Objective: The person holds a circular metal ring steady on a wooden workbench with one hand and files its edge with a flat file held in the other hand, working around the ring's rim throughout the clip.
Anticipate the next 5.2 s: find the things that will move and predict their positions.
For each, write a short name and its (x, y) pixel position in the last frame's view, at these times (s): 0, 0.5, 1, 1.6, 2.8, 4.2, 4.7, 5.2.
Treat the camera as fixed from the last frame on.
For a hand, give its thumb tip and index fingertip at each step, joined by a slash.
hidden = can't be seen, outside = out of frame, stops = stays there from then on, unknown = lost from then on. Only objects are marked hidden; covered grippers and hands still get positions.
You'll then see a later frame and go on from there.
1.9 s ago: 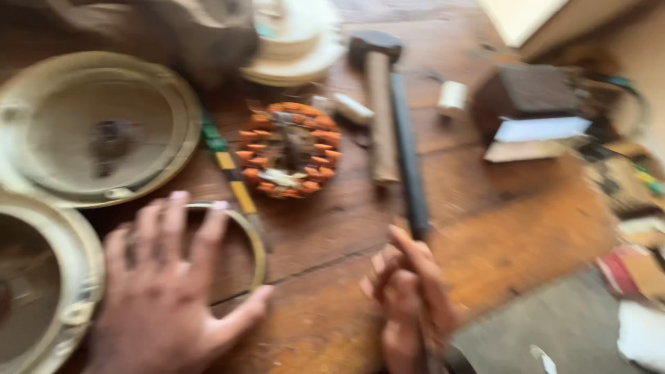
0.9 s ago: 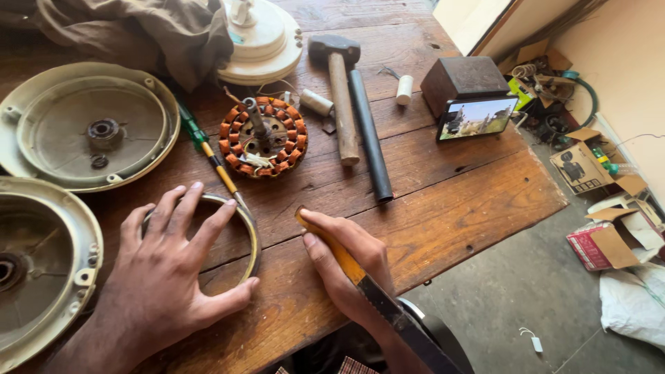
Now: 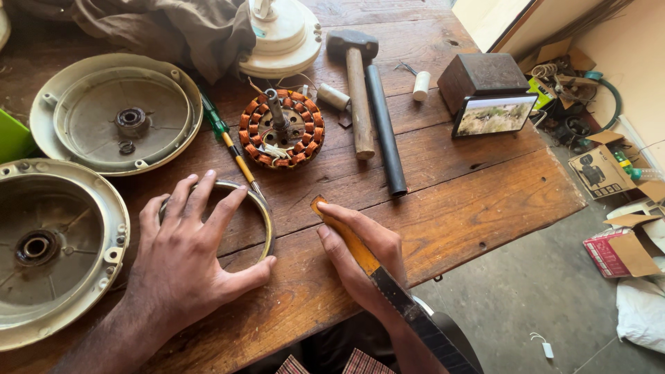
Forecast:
orange and dark saw blade with taped handle: (398, 299) (403, 294) (403, 293) (401, 292) (358, 304) (355, 305) (350, 301) (345, 295)
right hand: (324, 228)/(325, 201) (332, 225)/(330, 201) (329, 227)/(329, 202) (329, 227)/(329, 202) (282, 248)/(281, 216) (284, 248)/(283, 218) (281, 244)/(280, 214) (279, 244)/(278, 214)

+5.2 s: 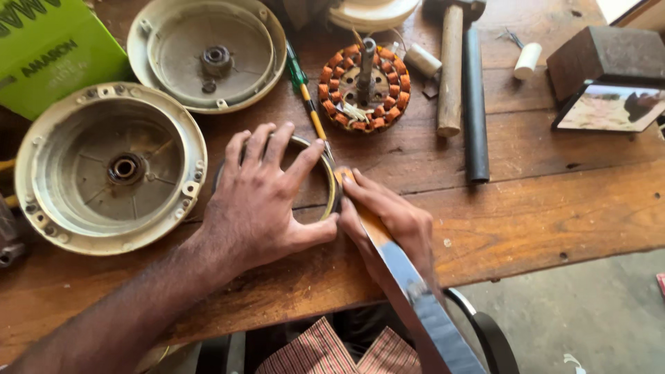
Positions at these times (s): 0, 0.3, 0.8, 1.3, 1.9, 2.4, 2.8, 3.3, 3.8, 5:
orange and dark saw blade with taped handle: (407, 277) (404, 278) (406, 284) (421, 282) (415, 286) (414, 278) (429, 277) (417, 276) (412, 277) (407, 268)
right hand: (345, 210)/(349, 179) (349, 211)/(351, 181) (348, 207)/(351, 179) (355, 206)/(364, 175) (350, 210)/(359, 180) (349, 205)/(356, 177) (354, 204)/(360, 176) (350, 205)/(354, 178) (349, 204)/(353, 180) (346, 201)/(348, 177)

